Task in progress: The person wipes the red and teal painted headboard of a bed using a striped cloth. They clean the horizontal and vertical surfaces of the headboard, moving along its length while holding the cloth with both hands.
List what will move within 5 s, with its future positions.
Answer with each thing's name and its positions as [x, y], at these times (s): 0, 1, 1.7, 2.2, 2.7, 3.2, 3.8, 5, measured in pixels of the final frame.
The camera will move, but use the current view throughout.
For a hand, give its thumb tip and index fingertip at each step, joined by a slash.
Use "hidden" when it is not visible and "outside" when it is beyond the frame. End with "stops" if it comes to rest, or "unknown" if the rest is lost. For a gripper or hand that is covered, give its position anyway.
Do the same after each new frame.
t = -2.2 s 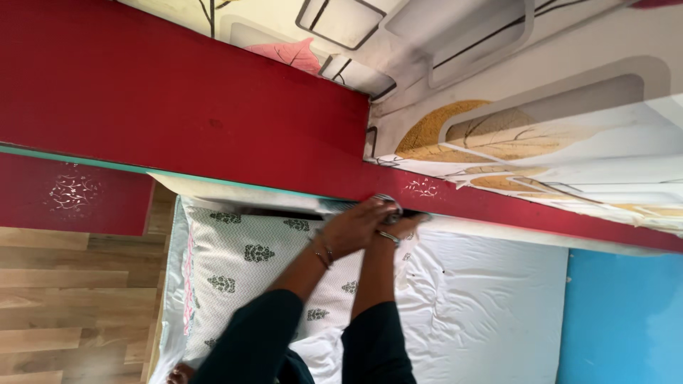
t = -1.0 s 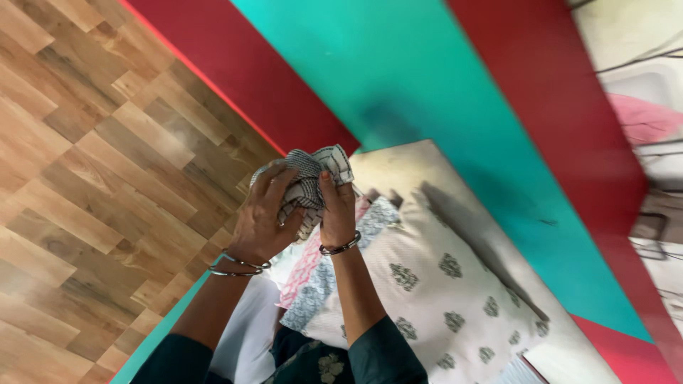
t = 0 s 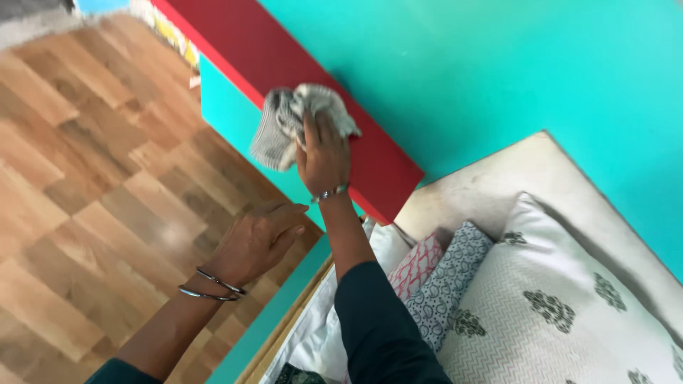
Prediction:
striped grey and white cloth: [299, 123] [417, 259] [425, 269] [378, 266] [314, 156] [279, 119] [290, 123] outside
left hand: [302, 232]/[306, 211] [273, 353]/[270, 349] [185, 332]/[184, 323] [129, 370]/[145, 355] [144, 199]/[166, 186] [241, 139]/[265, 111] [278, 125]/[303, 105] outside
right hand: [298, 143]/[309, 112] [408, 261]/[420, 228] [425, 273]/[432, 243] [375, 253]/[397, 227] [303, 127]/[334, 127] [268, 130]/[287, 115] [290, 120]/[338, 118] outside

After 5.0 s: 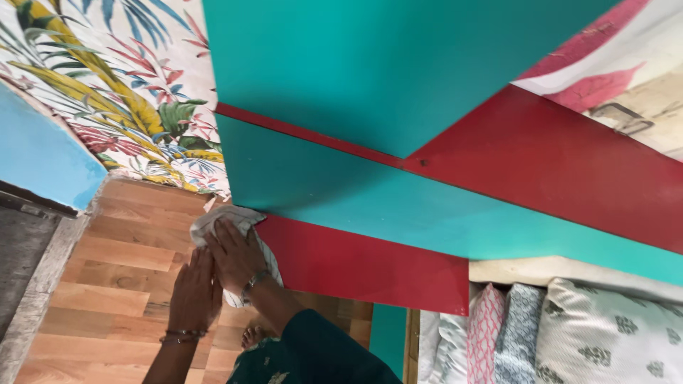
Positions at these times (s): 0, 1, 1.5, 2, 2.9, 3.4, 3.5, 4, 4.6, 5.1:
striped grey and white cloth: [233, 243] [411, 312] [667, 216] [600, 197] [547, 157] [500, 122] [500, 120] [494, 126] [476, 190] outside
left hand: [218, 277]/[208, 251] [408, 294]/[414, 291] [674, 214]/outside [599, 216]/[602, 188] [543, 191]/[545, 153] [498, 163]/[504, 127] [480, 150]/[500, 121] [435, 176]/[461, 160] [441, 181]/[455, 157] outside
right hand: [214, 260]/[208, 233] [417, 306]/[427, 286] [661, 212]/outside [608, 176]/[622, 172] [557, 126]/[584, 116] [493, 86]/[516, 67] [488, 78]/[499, 56] [473, 118]/[476, 96] [505, 163]/[506, 139] outside

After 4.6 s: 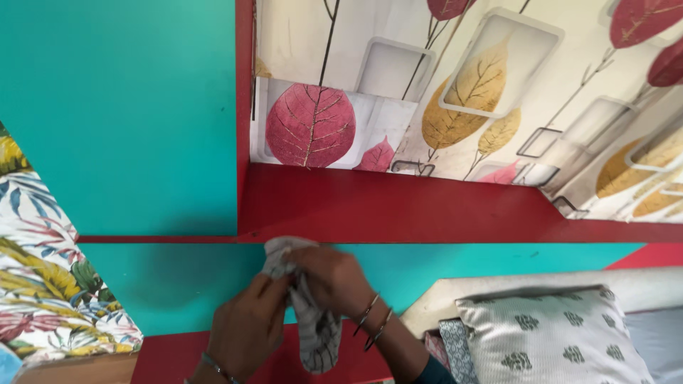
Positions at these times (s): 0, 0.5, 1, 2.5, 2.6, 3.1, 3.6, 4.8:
striped grey and white cloth: [304, 299] [200, 85] [213, 37] [301, 216] [264, 207] [227, 183] [212, 282] [510, 296]
left hand: [281, 303]/[287, 278] [232, 181]/[226, 145] [227, 125]/[221, 89] [300, 244]/[279, 226] [267, 236]/[240, 222] [216, 237]/[207, 214] [229, 356]/[229, 337] [476, 327]/[492, 299]
right hand: [307, 270]/[289, 256] [221, 107]/[213, 60] [217, 33]/outside [296, 227]/[304, 199] [253, 216]/[261, 188] [210, 190]/[217, 161] [215, 328]/[217, 299] [485, 304]/[500, 300]

